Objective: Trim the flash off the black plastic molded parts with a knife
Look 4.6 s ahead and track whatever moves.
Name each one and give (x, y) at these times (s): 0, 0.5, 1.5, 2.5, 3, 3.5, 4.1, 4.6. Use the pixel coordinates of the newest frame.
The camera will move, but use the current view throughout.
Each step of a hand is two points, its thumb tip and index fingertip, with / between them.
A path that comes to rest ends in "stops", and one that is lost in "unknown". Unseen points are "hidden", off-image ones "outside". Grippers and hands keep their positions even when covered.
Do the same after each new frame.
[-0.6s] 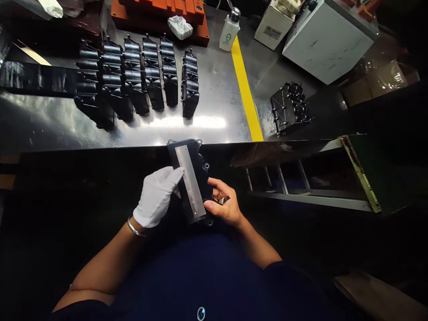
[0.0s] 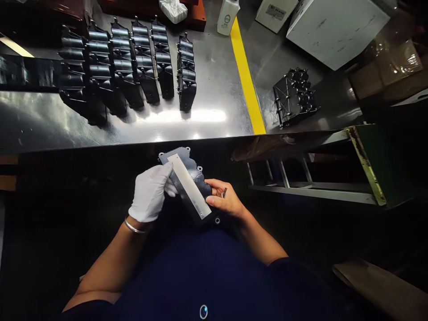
black plastic molded part with silver strip: (189, 185) (190, 186) (184, 186) (184, 198) (185, 205) (190, 196) (190, 191) (192, 171)
small trimming knife: (223, 193) (224, 196) (220, 199) (215, 199) (221, 198) (226, 194) (227, 190) (227, 182)
left hand: (175, 160)/(177, 177) (172, 161)/(175, 177) (179, 171)/(176, 178) unknown
right hand: (205, 200)/(197, 183) (205, 204)/(197, 185) (200, 211)/(194, 184) (203, 223)/(193, 191) (209, 216)/(195, 192) (214, 206)/(197, 191) (211, 198)/(197, 186) (210, 183)/(199, 169)

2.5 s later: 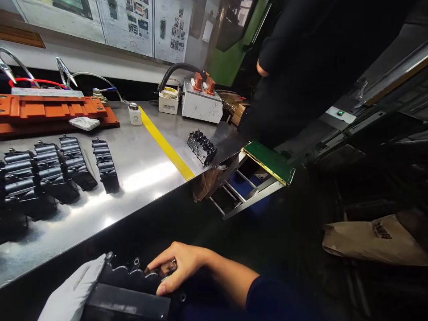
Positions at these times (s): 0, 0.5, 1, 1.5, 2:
black plastic molded part with silver strip: (130, 294) (131, 304) (133, 286) (133, 279) (131, 251)
small trimming knife: (170, 266) (174, 260) (174, 254) (172, 249) (171, 240)
right hand: (158, 311)/(145, 274) (162, 296)/(146, 273) (161, 279)/(146, 271) (155, 271)/(144, 265) (150, 254)/(143, 243)

